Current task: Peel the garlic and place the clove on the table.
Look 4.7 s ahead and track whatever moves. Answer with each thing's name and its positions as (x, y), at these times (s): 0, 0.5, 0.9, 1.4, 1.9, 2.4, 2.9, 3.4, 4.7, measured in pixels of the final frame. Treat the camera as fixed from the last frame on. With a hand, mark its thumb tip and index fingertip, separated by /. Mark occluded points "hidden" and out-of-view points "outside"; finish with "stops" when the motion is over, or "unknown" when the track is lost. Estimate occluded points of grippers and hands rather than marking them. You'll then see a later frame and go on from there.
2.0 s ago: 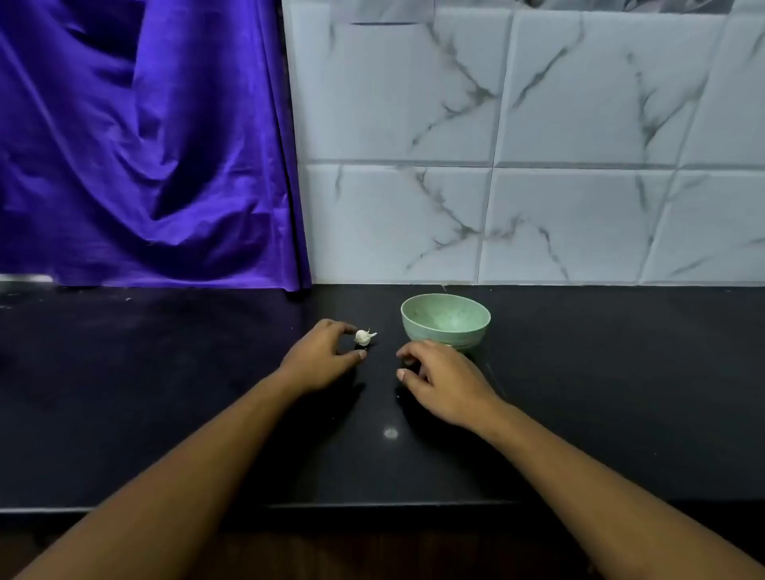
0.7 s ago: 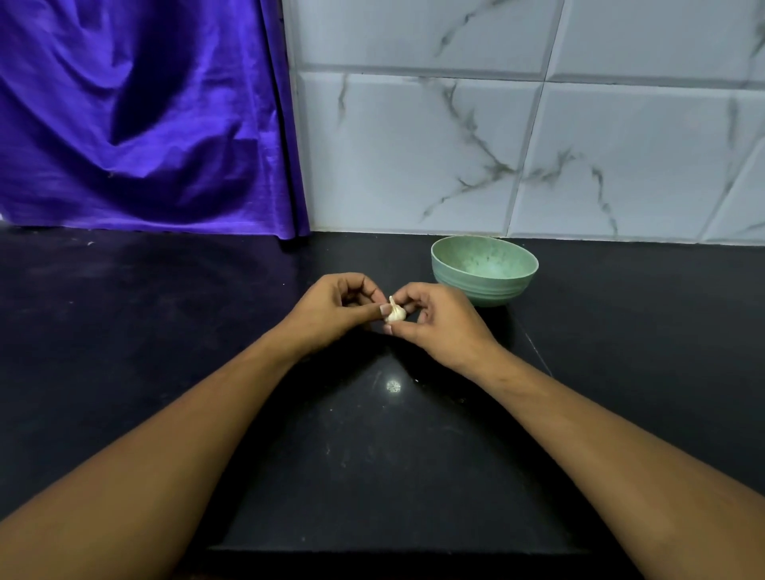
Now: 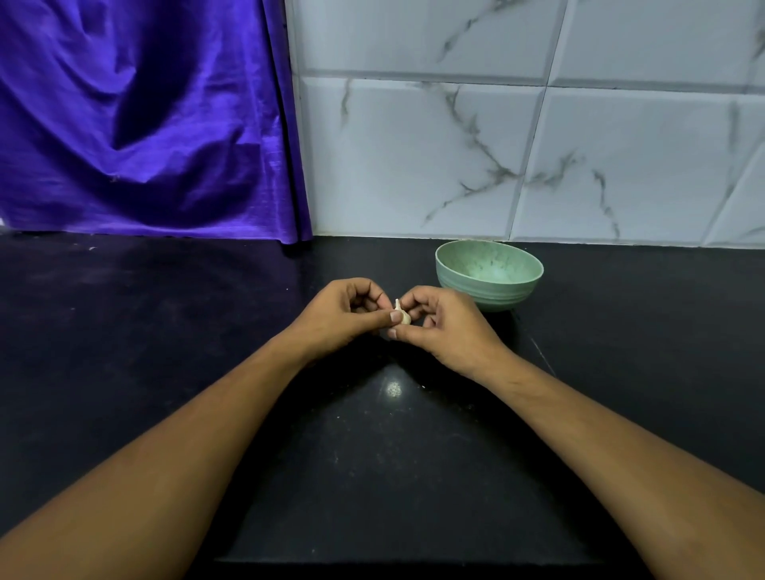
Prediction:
white garlic: (402, 317) (401, 316) (402, 317) (401, 318) (402, 310) (405, 296) (402, 296) (403, 294) (391, 306)
left hand: (401, 315)/(388, 312) (408, 313)/(391, 312) (401, 316)/(388, 314) (397, 314)/(388, 309) (402, 301)/(387, 303) (405, 282)/(390, 292) (402, 277)/(403, 290) (401, 273)/(404, 287) (396, 316)/(390, 300)
right hand: (385, 333)/(395, 318) (388, 332)/(393, 318) (387, 332)/(394, 318) (387, 335)/(392, 319) (392, 323)/(397, 311) (398, 301)/(402, 305) (406, 297)/(397, 295) (405, 295)/(400, 290) (408, 322)/(406, 314)

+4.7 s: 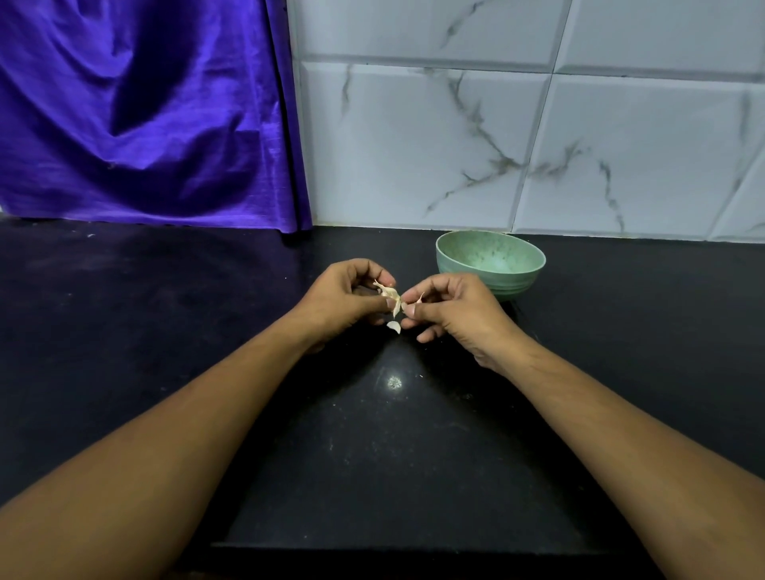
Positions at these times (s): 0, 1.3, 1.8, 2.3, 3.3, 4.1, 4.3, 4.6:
white garlic: (390, 295) (402, 292) stops
right hand: (407, 312)/(405, 304) (405, 294)/(408, 293) (403, 293)/(404, 291) (408, 294)/(408, 293) (409, 305)/(410, 295) (409, 308)/(411, 293) (410, 304)/(408, 289) (407, 292)/(406, 289)

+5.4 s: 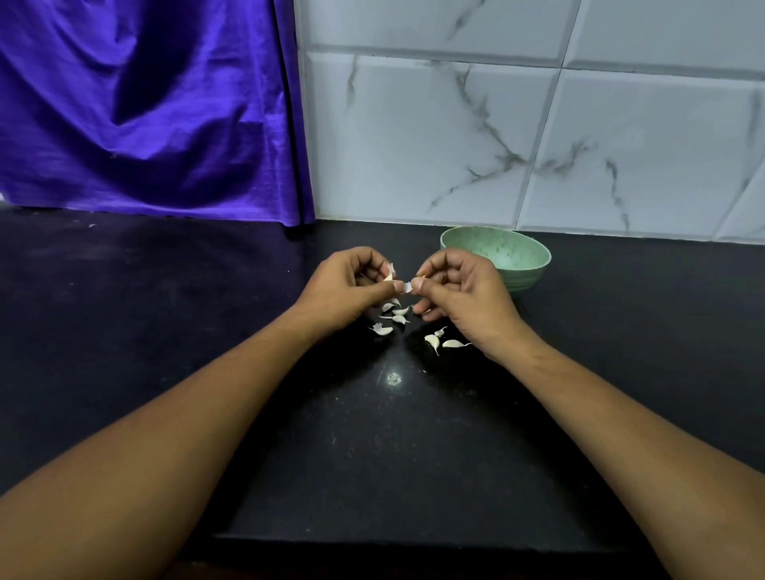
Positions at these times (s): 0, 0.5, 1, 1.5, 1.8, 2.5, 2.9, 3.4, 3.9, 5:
white garlic: (392, 277) (391, 277) (397, 282) (403, 285) (404, 281) (395, 279) (397, 284) (411, 287) (406, 291) (413, 285)
left hand: (403, 287)/(389, 280) (401, 288)/(390, 279) (401, 280)/(391, 280) (399, 272)/(392, 275) (400, 267)/(395, 274) (391, 265)/(383, 270) (394, 272)/(384, 277) (404, 280)/(396, 282) (410, 288)/(397, 295) (407, 291)/(401, 289)
right hand: (414, 284)/(420, 280) (425, 278)/(420, 266) (401, 295)/(403, 287) (412, 291)/(411, 285) (414, 287)/(414, 280) (419, 288)/(415, 277) (422, 286)/(417, 270) (405, 296)/(409, 289) (422, 276)/(414, 280) (413, 290)/(410, 282)

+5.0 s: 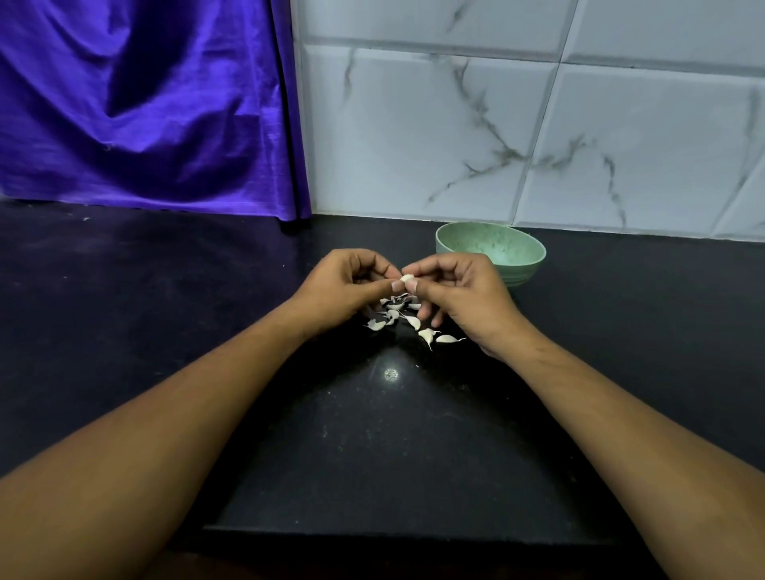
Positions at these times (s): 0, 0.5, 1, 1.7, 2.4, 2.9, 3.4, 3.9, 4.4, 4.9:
white garlic: (408, 280) (408, 272) (407, 281) (403, 284) (419, 269) (424, 268) (407, 276) stops
left hand: (402, 285)/(396, 284) (405, 271)/(402, 281) (405, 280)/(401, 295) (405, 278)/(393, 286) (400, 281)/(396, 286) (375, 277)/(383, 273) (404, 274)/(400, 274) (405, 276)/(402, 273) (406, 267)/(398, 266) (406, 270)/(402, 270)
right hand: (408, 285)/(405, 277) (408, 278)/(405, 270) (407, 291)/(406, 280) (406, 285)/(408, 284) (422, 269)/(422, 275) (422, 272)/(422, 268) (407, 284)/(414, 276) (408, 284)/(410, 274) (408, 275)/(405, 268) (407, 279)/(404, 271)

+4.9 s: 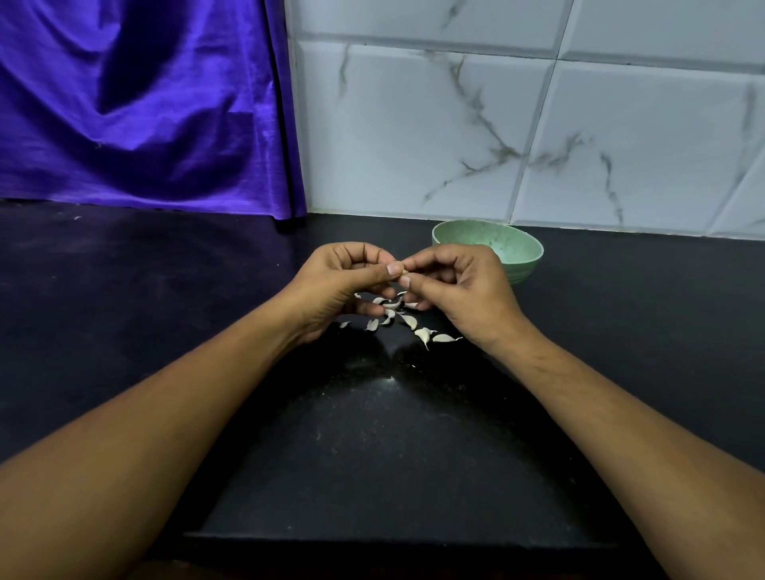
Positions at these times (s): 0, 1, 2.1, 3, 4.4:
left hand: (402, 269)/(397, 268) (404, 268)/(400, 273) (401, 279)/(400, 286) stops

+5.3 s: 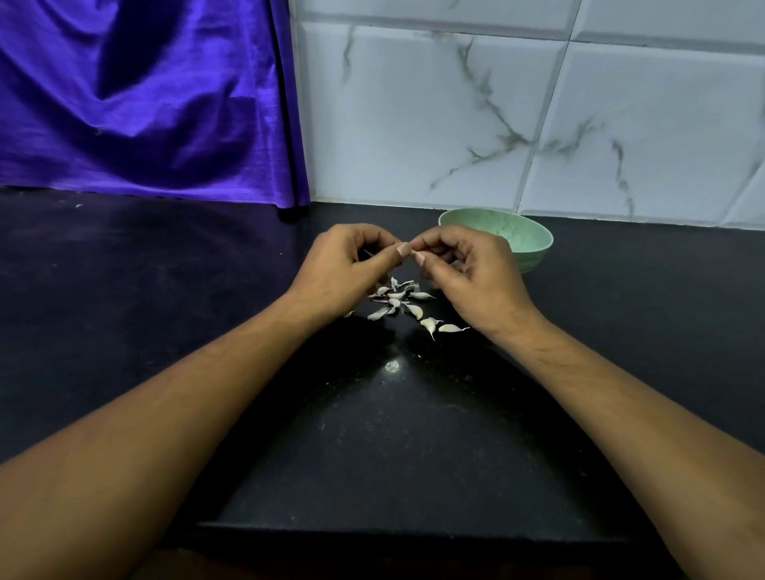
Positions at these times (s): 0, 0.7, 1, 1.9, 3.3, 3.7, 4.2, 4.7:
white garlic: (410, 250) (405, 266) (401, 268) (408, 257) (412, 256) (409, 246) (413, 254) (412, 261)
left hand: (407, 246)/(402, 259) (398, 261)/(398, 278) (393, 264)/(399, 279) (403, 256)/(403, 259) (416, 247)/(412, 261) (412, 231)/(412, 249) (413, 249)/(404, 257) (405, 265)/(408, 271)

